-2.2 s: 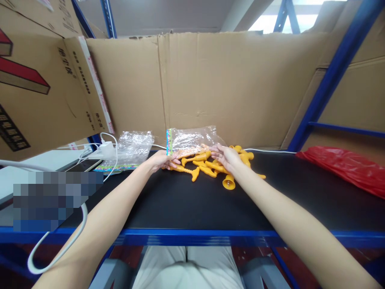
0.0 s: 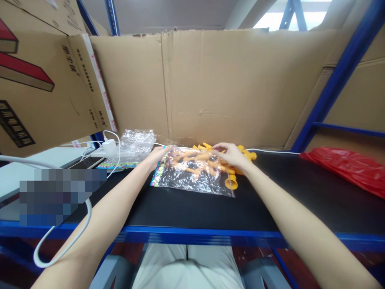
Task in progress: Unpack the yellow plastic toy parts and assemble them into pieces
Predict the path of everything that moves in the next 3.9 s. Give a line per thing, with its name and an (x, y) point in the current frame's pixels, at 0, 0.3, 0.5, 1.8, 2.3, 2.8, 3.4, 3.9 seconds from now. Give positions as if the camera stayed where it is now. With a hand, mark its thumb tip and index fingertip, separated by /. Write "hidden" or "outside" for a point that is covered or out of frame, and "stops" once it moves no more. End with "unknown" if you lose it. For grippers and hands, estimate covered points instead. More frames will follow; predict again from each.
clear plastic bag with colorful header: (194, 171) (194, 170) (196, 170) (205, 153) (184, 129) (198, 135) (204, 140) (152, 130)
left hand: (174, 145)/(175, 150) (174, 144)/(173, 149) (174, 145)/(173, 149) (182, 148)/(180, 152) (170, 141)/(169, 143) (184, 153)/(183, 149) (178, 154)/(197, 146) (145, 153)/(151, 141)
right hand: (214, 153)/(212, 150) (213, 152)/(213, 153) (214, 153)/(214, 152) (229, 134)/(231, 139) (228, 137)/(223, 138) (220, 140)/(220, 141) (229, 136)/(223, 135) (230, 136)/(223, 137)

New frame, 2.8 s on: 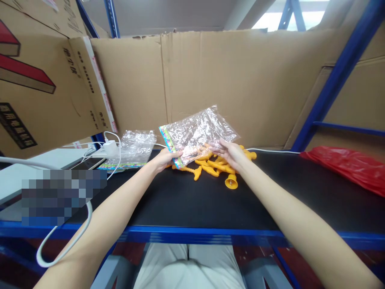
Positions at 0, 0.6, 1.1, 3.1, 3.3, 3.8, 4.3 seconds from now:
clear plastic bag with colorful header: (199, 135) (204, 140) (152, 131) (137, 144) stops
yellow T-handle corkscrew: (168, 161) (168, 161) (168, 161) (170, 155) (168, 154) (184, 147) (191, 152)
yellow bell-shaped sleeve: hidden hidden hidden hidden (171, 148) (196, 145) (202, 152)
left hand: (185, 153)/(184, 149) (179, 154)/(197, 146) (145, 154)/(151, 141) (176, 158)/(168, 151) (169, 157)/(166, 153) (182, 150)/(187, 148) (193, 156)/(194, 156)
right hand: (220, 140)/(220, 141) (229, 136)/(223, 135) (230, 136)/(223, 137) (207, 165)/(201, 162) (207, 164)/(201, 161) (203, 156)/(201, 142) (206, 156)/(202, 150)

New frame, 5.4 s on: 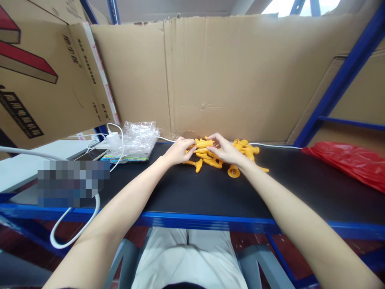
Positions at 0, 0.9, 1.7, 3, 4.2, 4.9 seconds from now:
yellow T-handle corkscrew: (194, 143) (193, 143) (194, 143) (165, 145) (159, 143) (159, 143)
yellow bell-shaped sleeve: (205, 144) (206, 143) (208, 143) (216, 144) stops
left hand: (196, 148)/(196, 149) (195, 148)/(193, 149) (194, 148)/(197, 145) (165, 153)/(171, 152) (163, 150)/(160, 149) (168, 150)/(162, 149)

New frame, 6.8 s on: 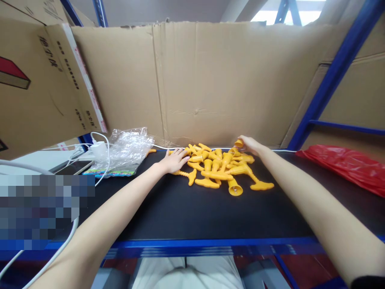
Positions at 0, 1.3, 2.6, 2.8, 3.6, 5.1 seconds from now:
yellow bell-shaped sleeve: (239, 144) (246, 148) stops
left hand: (189, 157)/(189, 152) (189, 152)/(191, 152) (194, 148)/(196, 145) (194, 148)/(196, 145) (193, 149)/(194, 147) (194, 151)/(193, 150)
right hand: (239, 138)/(238, 142) (236, 160)/(233, 155) (203, 148)/(197, 141) (204, 146)/(199, 143) (201, 148)/(198, 144) (205, 147)/(197, 147)

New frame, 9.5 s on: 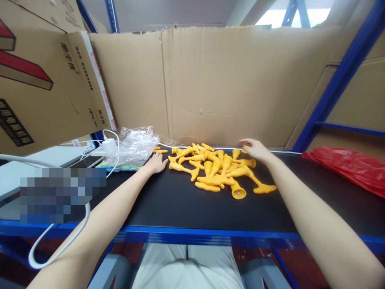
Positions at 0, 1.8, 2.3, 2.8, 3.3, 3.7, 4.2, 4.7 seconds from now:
yellow corkscrew with sleeve attached: (236, 155) hidden (209, 135) (199, 143) stops
left hand: (167, 159)/(162, 156) (168, 157)/(170, 159) (196, 144)/(203, 132) (193, 147)/(195, 146) (198, 148)/(196, 147) (198, 149)/(194, 148) (196, 149)/(191, 149) (198, 149)/(191, 150)

